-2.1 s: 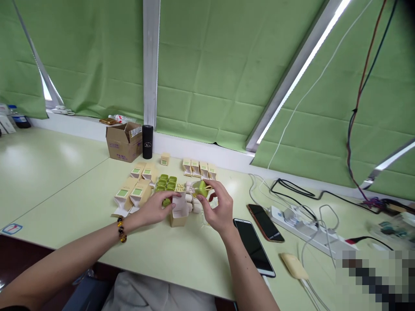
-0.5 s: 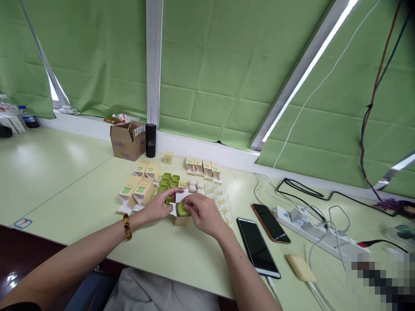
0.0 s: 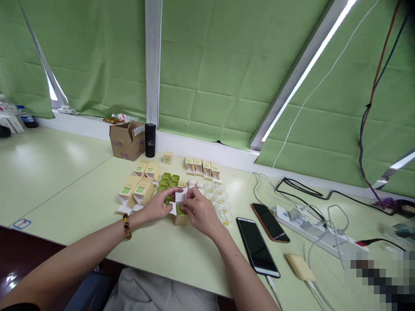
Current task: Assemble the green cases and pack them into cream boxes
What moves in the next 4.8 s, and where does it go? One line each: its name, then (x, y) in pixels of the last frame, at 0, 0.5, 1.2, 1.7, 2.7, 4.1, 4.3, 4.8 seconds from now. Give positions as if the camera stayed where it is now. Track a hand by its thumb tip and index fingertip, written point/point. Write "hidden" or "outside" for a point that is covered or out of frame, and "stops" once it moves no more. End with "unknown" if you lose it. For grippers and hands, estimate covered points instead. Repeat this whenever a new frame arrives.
left hand: (172, 206)/(182, 190) (171, 206)/(183, 190) (172, 200)/(182, 192) (175, 202)/(175, 196) (171, 205)/(178, 201) (166, 203)/(174, 201) (166, 205)/(170, 209) (168, 206)/(179, 198)
right hand: (186, 206)/(184, 210) (186, 207)/(183, 212) (192, 203)/(192, 196) (188, 203)/(190, 196) (191, 205)/(185, 202) (191, 216)/(189, 211) (194, 211)/(193, 208) (186, 219)/(190, 215)

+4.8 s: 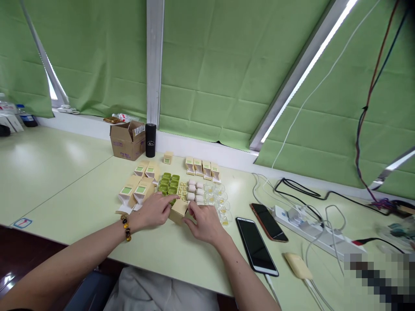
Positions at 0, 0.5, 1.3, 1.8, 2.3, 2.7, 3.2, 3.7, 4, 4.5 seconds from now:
small cream box: (179, 212) (181, 213) (183, 202) (169, 160) (167, 163) stops
left hand: (168, 206)/(179, 198) (169, 207)/(171, 211) (180, 207)/(192, 194) (167, 160)/(173, 152) (164, 165)/(171, 159) (160, 172)/(164, 170) (164, 173)/(167, 169) (166, 172)/(168, 169) (171, 164)/(174, 165) unknown
right hand: (186, 219)/(190, 215) (194, 208)/(194, 208) (202, 201)/(201, 201) (197, 204)/(196, 200) (196, 205)/(194, 199) (194, 206)/(191, 200) (192, 208)/(189, 201) (190, 209)/(187, 204) (189, 211)/(187, 209) (183, 219)/(181, 221)

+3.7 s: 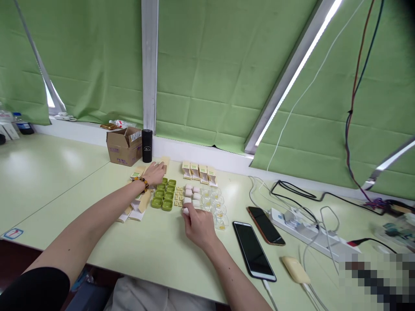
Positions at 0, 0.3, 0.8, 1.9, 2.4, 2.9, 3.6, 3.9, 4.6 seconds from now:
green case shell: (167, 205) (167, 205) hidden (179, 206) (182, 205) (179, 204) (183, 207) (181, 210) (169, 194)
left hand: (163, 178)/(164, 174) (167, 169)/(171, 170) unknown
right hand: (187, 214)/(184, 209) (185, 216)/(183, 215) (179, 225)/(177, 227) (183, 212)/(183, 200) (184, 214)/(187, 196) (183, 213)/(183, 197) (181, 214)/(182, 200) (180, 217)/(179, 201) (187, 211)/(181, 209)

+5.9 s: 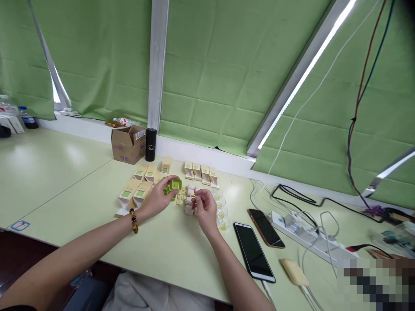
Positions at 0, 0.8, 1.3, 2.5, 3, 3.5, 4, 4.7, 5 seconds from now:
green case shell: (176, 185) (181, 195) (184, 200) (184, 204) (184, 200) (186, 199) (185, 201) (184, 199) (183, 197)
left hand: (178, 189)/(178, 177) (183, 201)/(183, 188) (184, 206)/(186, 193) (186, 212)/(188, 196) (185, 207)/(186, 192) (185, 205)/(183, 187) (181, 196)/(181, 198) (185, 208)/(188, 192) (184, 204)/(184, 190)
right hand: (197, 194)/(196, 195) (195, 201)/(195, 196) (194, 202)/(190, 199) (191, 205)/(185, 203) (192, 209)/(191, 197) (189, 206)/(189, 193) (191, 207)/(189, 195) (191, 206)/(187, 193) (193, 204)/(187, 197)

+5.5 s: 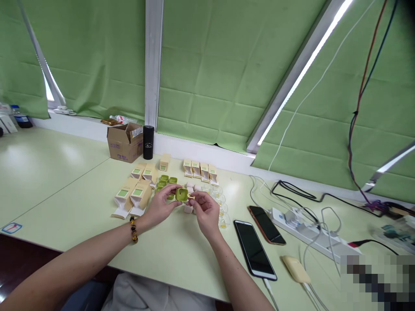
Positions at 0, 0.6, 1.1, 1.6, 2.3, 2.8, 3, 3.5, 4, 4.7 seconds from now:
green case shell: (182, 194) (183, 200) (184, 203) (181, 195) (185, 200) stops
left hand: (181, 201)/(182, 187) (183, 205)/(186, 193) (186, 209)/(188, 196) (182, 201)/(183, 188) (180, 196)/(180, 198) (180, 195)/(179, 197) (180, 194)/(179, 197) (179, 194)/(178, 196) (174, 189)/(176, 186) (182, 203)/(185, 189)
right hand: (191, 199)/(192, 196) (192, 201)/(185, 199) (189, 202)/(184, 204) (190, 205)/(188, 190) (189, 205)/(188, 193) (187, 204)/(187, 194) (187, 204)/(187, 193) (188, 204)/(188, 193) (190, 203)/(189, 191) (189, 206)/(182, 197)

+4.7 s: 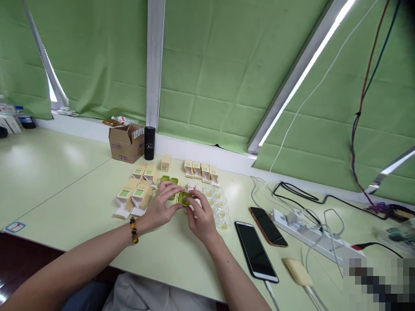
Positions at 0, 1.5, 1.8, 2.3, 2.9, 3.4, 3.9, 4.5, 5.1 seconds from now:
green case shell: (185, 199) (185, 198) (184, 198) (183, 200) (185, 198) (180, 190) (178, 187) (177, 187) (181, 192)
small yellow ring clip: hidden hidden hidden hidden (185, 195) (180, 190) (178, 187) (177, 187) hidden
white rounded insert: (188, 209) (188, 209) (188, 209) (188, 209) (188, 209) (188, 209) (188, 208) (194, 193) (196, 193)
left hand: (183, 203)/(186, 190) (182, 204)/(185, 190) (183, 204)/(185, 190) (179, 194)/(175, 205) (175, 194)/(179, 188) (180, 196)/(179, 183) (178, 193)/(175, 181) (178, 192)/(175, 180) (181, 197)/(180, 184)
right hand: (190, 206)/(183, 198) (189, 206)/(181, 200) (189, 206)/(183, 196) (186, 206)/(184, 191) (183, 204)/(187, 193) (195, 198)/(194, 190) (193, 211)/(189, 207) (197, 195)/(193, 188) (196, 197)/(197, 184)

